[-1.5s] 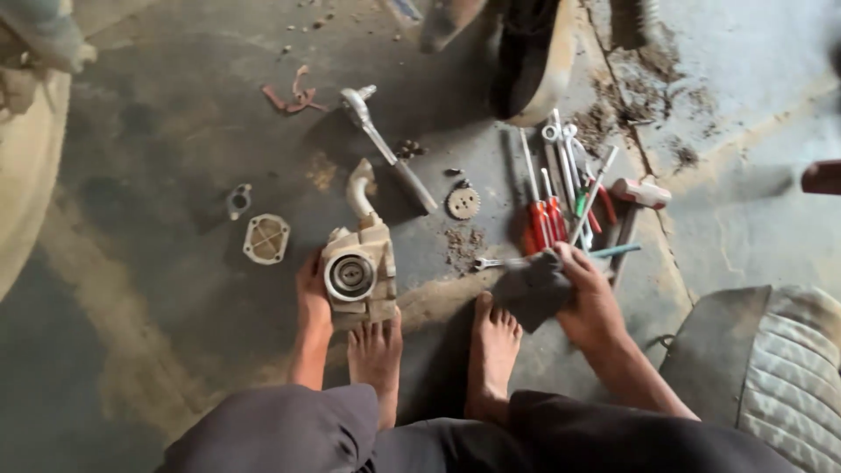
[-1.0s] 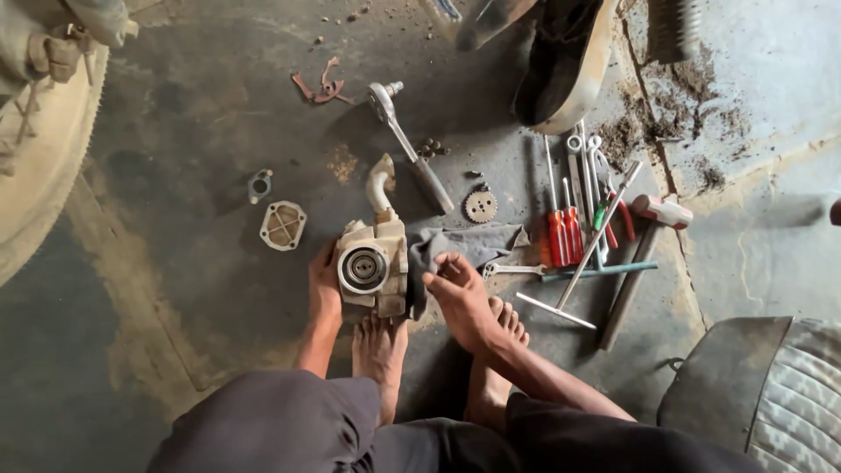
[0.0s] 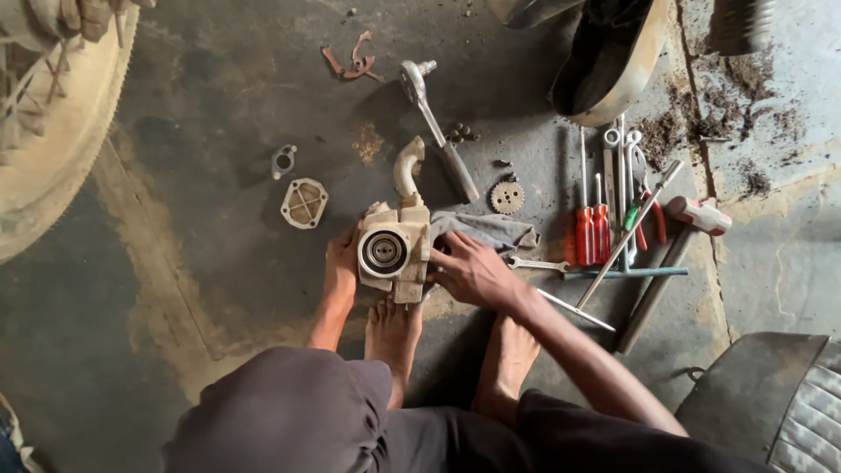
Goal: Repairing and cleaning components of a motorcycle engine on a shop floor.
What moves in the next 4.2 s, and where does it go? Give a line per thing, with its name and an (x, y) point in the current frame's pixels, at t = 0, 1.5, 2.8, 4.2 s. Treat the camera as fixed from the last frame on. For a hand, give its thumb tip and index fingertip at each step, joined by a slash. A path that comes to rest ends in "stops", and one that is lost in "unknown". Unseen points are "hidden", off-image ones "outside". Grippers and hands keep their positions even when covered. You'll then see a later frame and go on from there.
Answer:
grey cloth rag: (473, 234) (465, 232) (450, 223) (531, 271)
left hand: (360, 224)/(372, 222) (361, 221)/(369, 231) (366, 239)/(365, 219) (496, 275)/(507, 262)
right hand: (428, 277)/(419, 243) (457, 246)/(419, 257) (459, 224)/(454, 213) (564, 288)/(569, 283)

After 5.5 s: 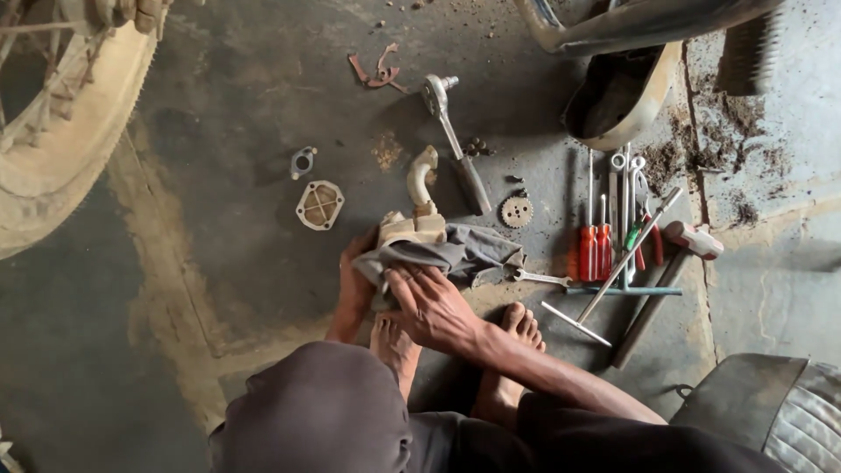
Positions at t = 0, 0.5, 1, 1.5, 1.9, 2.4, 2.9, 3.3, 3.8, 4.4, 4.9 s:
right hand: (384, 316)/(397, 264) (387, 314)/(390, 266) (384, 298)/(399, 246) (386, 319)/(382, 269) (370, 312)/(392, 252) (400, 289)/(399, 278) (378, 307)/(393, 249) (382, 313)/(383, 265) (379, 306)/(386, 249) (380, 301)/(405, 244) (393, 312)/(386, 264)

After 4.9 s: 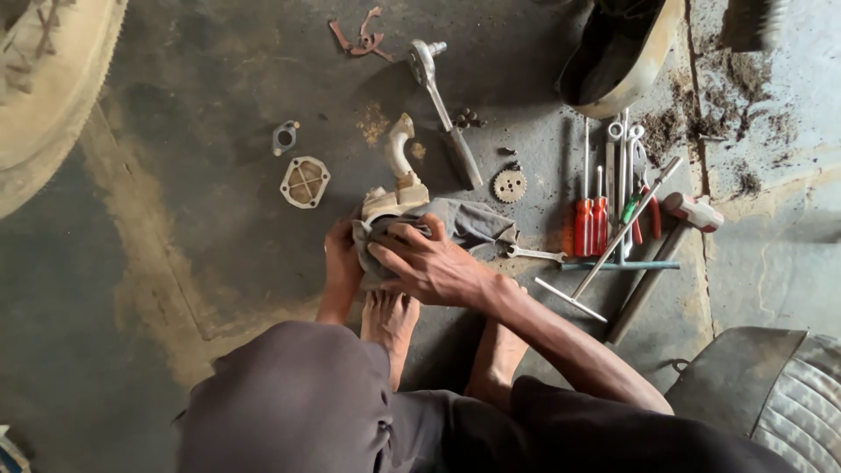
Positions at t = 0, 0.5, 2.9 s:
grey cloth rag: (440, 229) (435, 227) (564, 243)
right hand: (384, 290)/(375, 242) (384, 283)/(375, 231) (507, 292)/(510, 232)

